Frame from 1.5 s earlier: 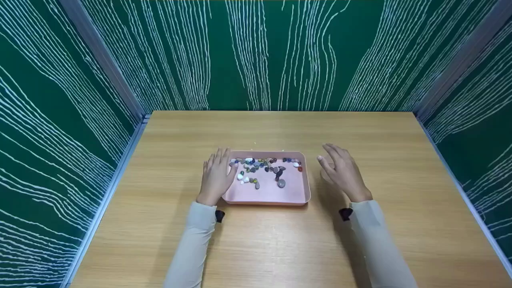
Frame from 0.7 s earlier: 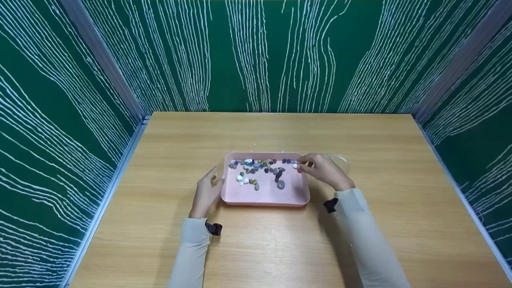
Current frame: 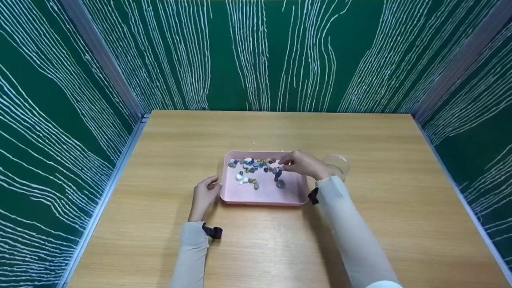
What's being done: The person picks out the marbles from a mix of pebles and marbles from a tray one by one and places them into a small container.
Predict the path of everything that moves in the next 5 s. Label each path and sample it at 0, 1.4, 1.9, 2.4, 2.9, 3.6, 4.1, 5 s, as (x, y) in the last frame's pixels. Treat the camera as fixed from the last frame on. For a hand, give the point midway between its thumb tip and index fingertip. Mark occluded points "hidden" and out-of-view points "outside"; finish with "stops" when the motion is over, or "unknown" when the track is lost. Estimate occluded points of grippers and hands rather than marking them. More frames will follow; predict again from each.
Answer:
dark glass marble: (276, 179) (276, 179) (275, 179) (275, 179) (275, 179) (274, 172) (279, 166) (304, 159)
right hand: (291, 167) (285, 176) (286, 178) (286, 179) (286, 180) (286, 174) (289, 168) (315, 160)

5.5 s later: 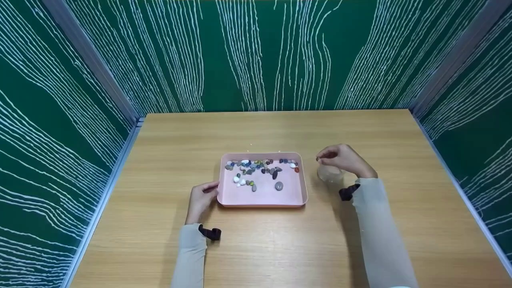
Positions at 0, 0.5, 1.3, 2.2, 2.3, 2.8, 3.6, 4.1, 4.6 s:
dark glass marble: (318, 160) (329, 161) (333, 162) hidden hidden hidden hidden hidden hidden
right hand: (329, 159) (340, 159) (344, 161) (344, 158) (343, 158) (338, 156) (317, 154) (299, 157) (286, 160)

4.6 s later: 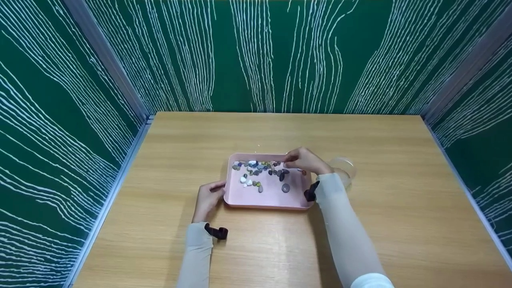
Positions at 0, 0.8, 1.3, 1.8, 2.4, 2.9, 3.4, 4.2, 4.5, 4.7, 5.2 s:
greenish glass marble: (274, 171) (274, 171) (274, 171) (275, 173) (275, 173) (274, 172) (277, 168) (288, 163) (293, 162) (298, 161) (311, 162)
right hand: (293, 163) (286, 167) (284, 171) (283, 172) (283, 172) (284, 171) (287, 167) (301, 163) (306, 162) (310, 162) (323, 161)

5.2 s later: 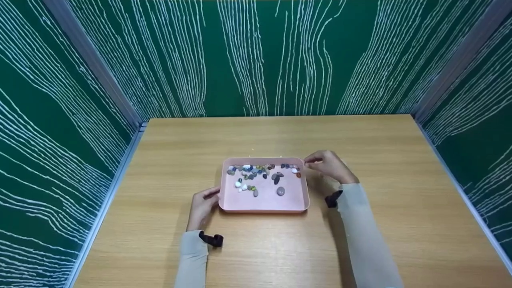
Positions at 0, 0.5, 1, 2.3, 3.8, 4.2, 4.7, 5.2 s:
greenish glass marble: (305, 164) (315, 165) (325, 166) (329, 167) hidden hidden hidden hidden
right hand: (316, 163) (326, 164) (337, 165) (341, 166) (334, 162) (326, 161) (314, 161) (301, 163)

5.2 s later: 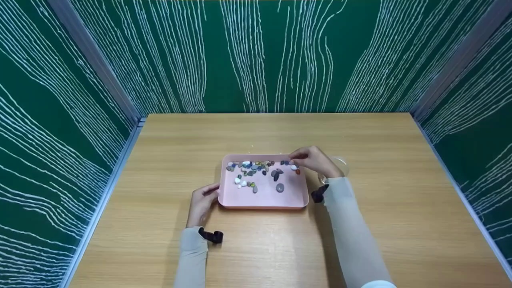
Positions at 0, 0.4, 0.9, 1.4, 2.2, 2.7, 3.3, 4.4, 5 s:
right hand: (300, 159) (292, 161) (286, 163) (278, 167) (266, 175) (264, 180) (263, 183) (262, 183) (266, 179)

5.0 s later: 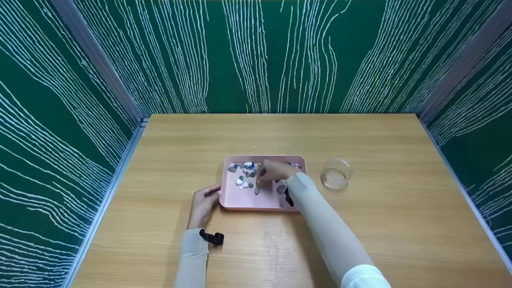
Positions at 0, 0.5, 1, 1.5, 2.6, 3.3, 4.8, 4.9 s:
yellow glass marble: (258, 178) (264, 175) (270, 173) (281, 171) (310, 166) (329, 166) (330, 183) (330, 183)
right hand: (268, 180) (274, 176) (280, 174) (290, 171) (321, 166) (341, 166) (350, 167) (350, 167)

